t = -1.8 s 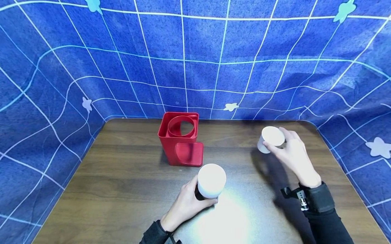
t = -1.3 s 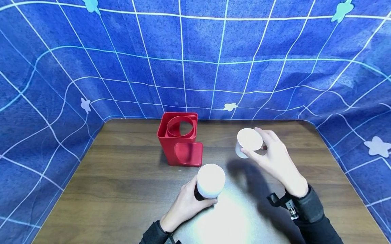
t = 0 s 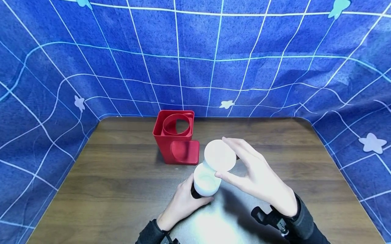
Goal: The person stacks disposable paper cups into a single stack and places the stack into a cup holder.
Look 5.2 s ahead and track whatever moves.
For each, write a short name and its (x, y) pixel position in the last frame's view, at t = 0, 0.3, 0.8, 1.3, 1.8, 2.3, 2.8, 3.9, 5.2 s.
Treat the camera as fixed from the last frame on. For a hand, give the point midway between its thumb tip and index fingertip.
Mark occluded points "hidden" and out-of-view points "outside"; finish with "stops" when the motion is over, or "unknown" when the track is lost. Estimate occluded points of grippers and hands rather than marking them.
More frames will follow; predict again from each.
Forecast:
white paper cup: (218, 158) (216, 163) (210, 173) (209, 174) (207, 176) (207, 176) (206, 175) (213, 171) (234, 152)
stack of white paper cups: (206, 183) (205, 185) (204, 188) (204, 189) (205, 188) (205, 188) (204, 187) (211, 182) (231, 165)
left hand: (204, 185) (204, 184) (205, 185) (205, 186) (204, 185) (205, 185) (203, 185) (206, 177) (226, 156)
right hand: (215, 157) (211, 162) (207, 171) (206, 173) (205, 175) (204, 176) (203, 176) (208, 170) (231, 150)

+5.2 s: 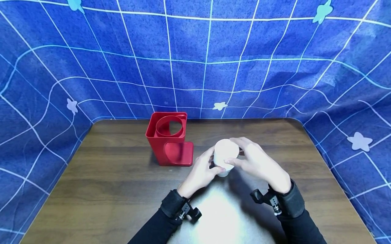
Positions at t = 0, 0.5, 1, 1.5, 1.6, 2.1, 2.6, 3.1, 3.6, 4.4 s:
left hand: (218, 156) (222, 154) (217, 156) (211, 159) (208, 157) (170, 135) (146, 123) (145, 123) (144, 125) (147, 128)

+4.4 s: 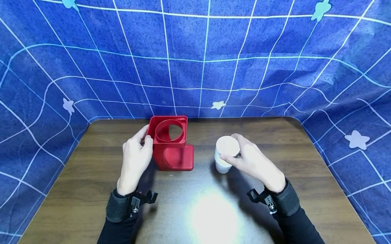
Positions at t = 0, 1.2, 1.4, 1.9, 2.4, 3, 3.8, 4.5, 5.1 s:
white paper cup: (227, 148) (224, 148) (223, 148) (220, 148) (219, 148) (218, 138) (207, 107) (182, 96) (166, 105)
stack of white paper cups: (223, 163) (220, 162) (219, 162) (215, 162) (215, 161) (212, 152) (200, 124) (176, 118) (164, 125)
right hand: (224, 146) (220, 147) (219, 147) (215, 146) (213, 146) (213, 136) (200, 105) (175, 94) (158, 103)

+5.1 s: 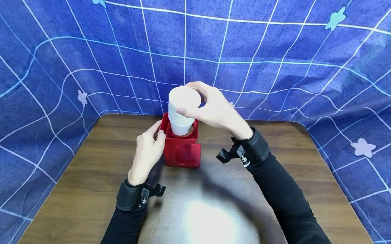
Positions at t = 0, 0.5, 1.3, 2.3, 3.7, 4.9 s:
white paper cup: (184, 102) (181, 110) (181, 115) (182, 128) stops
stack of white paper cups: (181, 120) (181, 126) (181, 131) (184, 150) stops
left hand: (158, 124) (158, 124) (158, 124) (158, 124) (162, 125) (161, 138)
right hand: (177, 99) (175, 109) (175, 115) (176, 124) (195, 151) (192, 164)

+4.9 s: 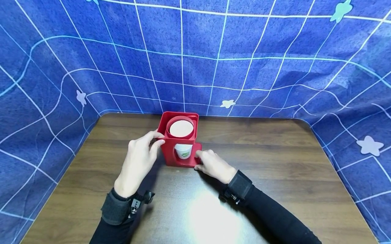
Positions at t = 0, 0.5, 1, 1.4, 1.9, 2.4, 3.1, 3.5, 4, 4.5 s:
white paper cup: (181, 129) (183, 124) (184, 117) (185, 113) (185, 109) (185, 108) (185, 105) (185, 103) (186, 101) (187, 99)
stack of white paper cups: (183, 150) (185, 146) (186, 138) (187, 134) (187, 130) (187, 129) (188, 126) (187, 123) (188, 121) (188, 120)
red cup holder: (180, 141) (182, 137) (182, 129) (183, 125) (183, 121) (183, 120) (184, 117) (183, 115) (184, 113) (184, 111)
left hand: (159, 138) (161, 133) (164, 125) (165, 121) (166, 117) (168, 114) (168, 111) (167, 109) (168, 106) (167, 106)
right hand: (192, 164) (192, 159) (193, 153) (193, 149) (194, 144) (195, 146) (196, 142) (194, 140) (195, 137) (194, 135)

